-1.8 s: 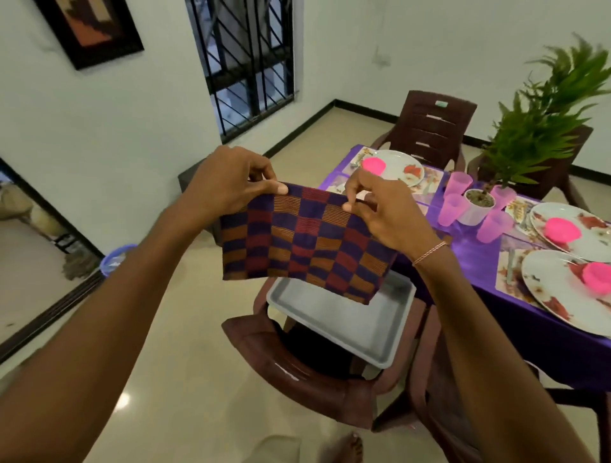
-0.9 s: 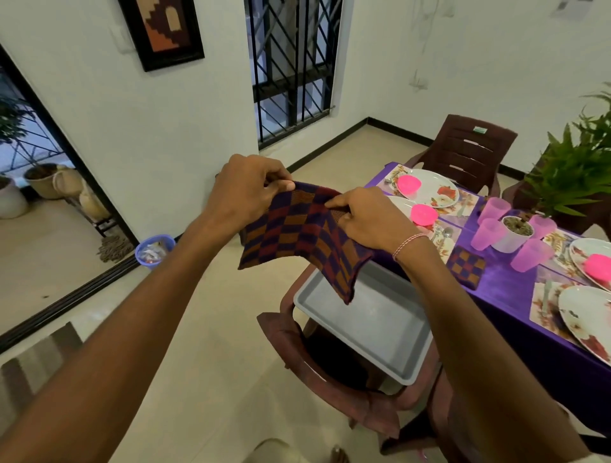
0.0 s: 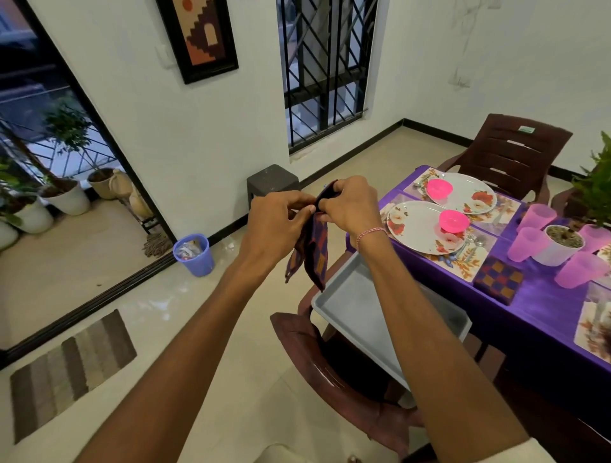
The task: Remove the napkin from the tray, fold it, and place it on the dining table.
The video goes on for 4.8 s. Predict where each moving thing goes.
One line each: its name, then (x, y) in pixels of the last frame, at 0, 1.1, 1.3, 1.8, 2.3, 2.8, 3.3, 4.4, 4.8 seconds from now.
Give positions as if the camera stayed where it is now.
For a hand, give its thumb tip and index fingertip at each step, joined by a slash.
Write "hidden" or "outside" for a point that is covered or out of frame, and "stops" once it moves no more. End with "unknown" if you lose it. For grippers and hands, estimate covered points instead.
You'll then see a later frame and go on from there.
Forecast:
checkered cloth napkin: (312, 243) (335, 239) (332, 239) (307, 247) (298, 227) (312, 231) (315, 243) (316, 254) (322, 255)
left hand: (311, 205)/(314, 195) (336, 223)/(323, 205) (315, 213)/(313, 201) (276, 217)/(284, 204) (269, 188)/(260, 168) (292, 211)/(294, 204) (310, 243)/(291, 212) (274, 227)/(290, 232) (305, 239)/(303, 236)
right hand: (318, 201)/(324, 191) (338, 196)/(348, 183) (338, 197)/(349, 186) (340, 213)/(345, 205) (336, 194)/(340, 183) (337, 211)/(339, 198) (334, 237)/(340, 218) (359, 240)/(351, 245) (363, 239)/(357, 244)

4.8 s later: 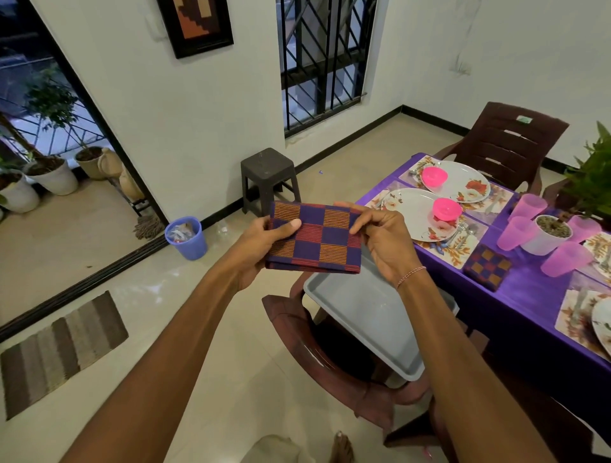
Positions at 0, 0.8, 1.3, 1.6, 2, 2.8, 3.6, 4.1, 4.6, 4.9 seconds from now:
checkered cloth napkin: (314, 237) (317, 267) (347, 292) (367, 289) (445, 311) (599, 371) (531, 321) (537, 297) stops
left hand: (298, 220)/(295, 218) (310, 234)/(316, 232) (340, 246)/(341, 247) (346, 247)/(342, 243) (423, 269)/(408, 266) (598, 339)/(589, 353) (525, 305)/(526, 307) (518, 301)/(525, 285) (524, 297)/(524, 282) (510, 301)/(514, 294)
right hand: (356, 222)/(350, 226) (334, 234)/(345, 226) (369, 253)/(369, 275) (414, 254)/(400, 278) (490, 279)/(492, 289) outside (544, 331)/(546, 327) (550, 308)/(567, 300) (550, 306)/(562, 295) (541, 309)/(552, 304)

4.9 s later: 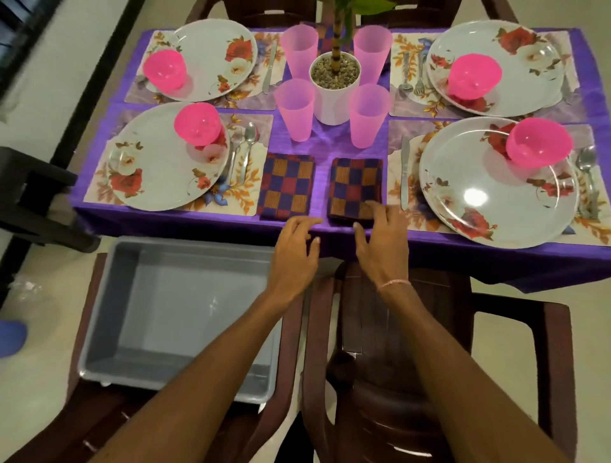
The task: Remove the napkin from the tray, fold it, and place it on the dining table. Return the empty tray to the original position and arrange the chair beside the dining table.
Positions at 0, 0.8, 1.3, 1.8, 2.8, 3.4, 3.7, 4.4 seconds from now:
gray plastic tray: (183, 317) (183, 317) (183, 317) (183, 317) (183, 317) (178, 311) (183, 312) (112, 308)
left hand: (316, 239)/(319, 222) outside outside outside (55, 246)/(102, 222) (175, 256)/(207, 238) (186, 249)/(210, 237) (126, 207)/(139, 191)
right hand: (356, 223)/(367, 205) (142, 447)/(138, 433) outside outside (62, 324)/(97, 339) (149, 384)/(165, 398) (157, 386)/(166, 394) (78, 439)/(100, 454)

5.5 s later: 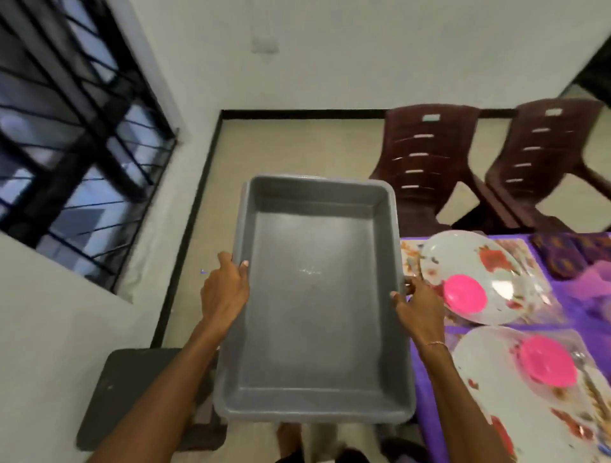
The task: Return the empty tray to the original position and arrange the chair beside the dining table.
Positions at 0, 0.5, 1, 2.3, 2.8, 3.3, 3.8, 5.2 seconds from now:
gray plastic tray: (317, 298) (222, 287) (151, 348) (126, 374) (122, 379) (118, 383) (118, 381) (88, 456)
left hand: (243, 261)/(231, 265) (139, 322)/(129, 334) (126, 446)/(117, 460) outside (155, 461)/outside outside (160, 461)/outside outside
right hand: (392, 296)/(398, 291) (268, 239)/(269, 235) (206, 268)/(202, 260) (198, 308)/(191, 299) (189, 310)/(182, 304) (185, 314)/(177, 307) (186, 316)/(184, 298) outside

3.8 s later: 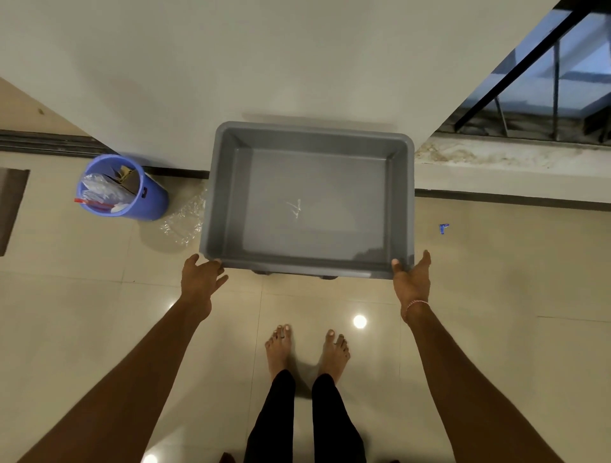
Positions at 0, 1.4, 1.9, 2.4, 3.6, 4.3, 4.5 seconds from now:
gray plastic tray: (309, 200) outside hidden hidden hidden hidden hidden

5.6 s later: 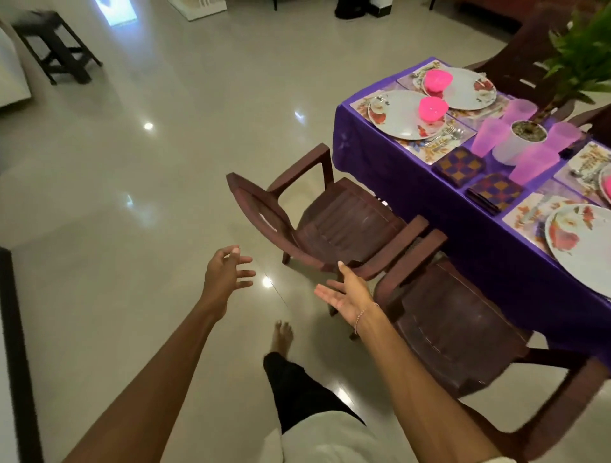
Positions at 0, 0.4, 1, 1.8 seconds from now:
brown plastic armchair: (329, 220) (316, 221) (307, 202) (295, 161)
left hand: (235, 249)/(238, 247) (246, 182)/(246, 186) (241, 177)/(245, 181) (288, 82)/(297, 75)
right hand: (335, 265)/(336, 270) (321, 258)/(326, 254) (318, 254)/(325, 256) (307, 116)/(326, 116)

